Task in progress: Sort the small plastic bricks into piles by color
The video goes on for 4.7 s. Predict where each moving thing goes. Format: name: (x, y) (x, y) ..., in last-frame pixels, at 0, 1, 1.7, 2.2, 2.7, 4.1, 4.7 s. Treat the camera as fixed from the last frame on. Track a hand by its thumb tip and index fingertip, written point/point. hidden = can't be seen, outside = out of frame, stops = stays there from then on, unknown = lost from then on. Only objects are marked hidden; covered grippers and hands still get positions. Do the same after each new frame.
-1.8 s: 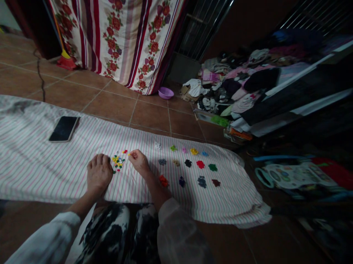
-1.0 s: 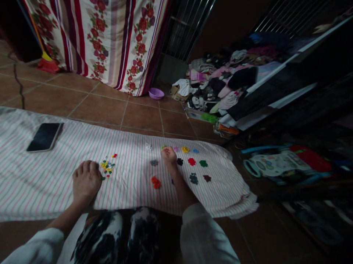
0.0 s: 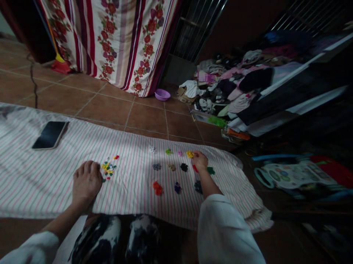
small red brick: (117, 157) (117, 157) (117, 157) (118, 157) (118, 159) (123, 162) (155, 163)

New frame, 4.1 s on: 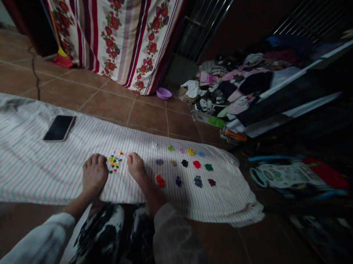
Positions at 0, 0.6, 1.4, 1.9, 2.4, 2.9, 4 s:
small red brick: (128, 156) (158, 158) (201, 165) (201, 165) (200, 164) (200, 162) hidden
right hand: (129, 157)/(127, 158) (159, 159)/(158, 158) (203, 166)/(201, 164) (203, 164)/(201, 164) (201, 163)/(199, 163) (201, 164)/(198, 162) (158, 157)/(154, 154)

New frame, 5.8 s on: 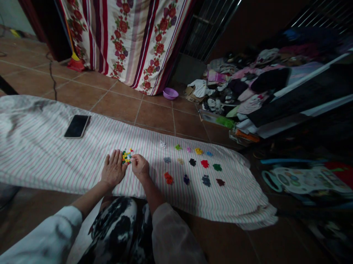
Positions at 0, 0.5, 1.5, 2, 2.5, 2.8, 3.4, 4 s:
left hand: (126, 163)/(122, 152) (122, 171)/(126, 164) (131, 170)/(136, 164) (122, 165)/(118, 154) (126, 161)/(128, 157) (120, 162)/(121, 153) stops

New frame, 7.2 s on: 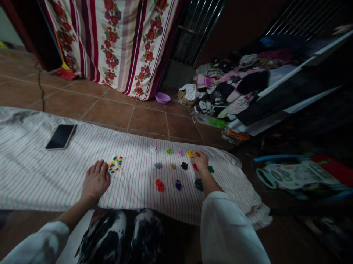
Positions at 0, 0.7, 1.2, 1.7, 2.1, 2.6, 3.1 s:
right hand: (195, 154)/(193, 153) (195, 154)/(192, 153) (195, 153)/(192, 152) (170, 149)/(166, 146) (127, 165)/(123, 162) (123, 167)/(118, 164) (121, 168)/(118, 165)

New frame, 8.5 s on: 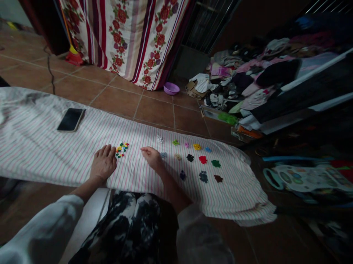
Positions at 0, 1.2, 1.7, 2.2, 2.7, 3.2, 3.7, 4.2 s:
small yellow brick: hidden (127, 146) (127, 147) (129, 148) (132, 148) (145, 147) (178, 148) hidden
right hand: (145, 151)/(143, 150) (129, 147)/(127, 146) (128, 148)/(126, 146) (128, 148)/(129, 148) (132, 149)/(131, 147) (147, 148)/(144, 146) (180, 144)/(179, 144) unknown

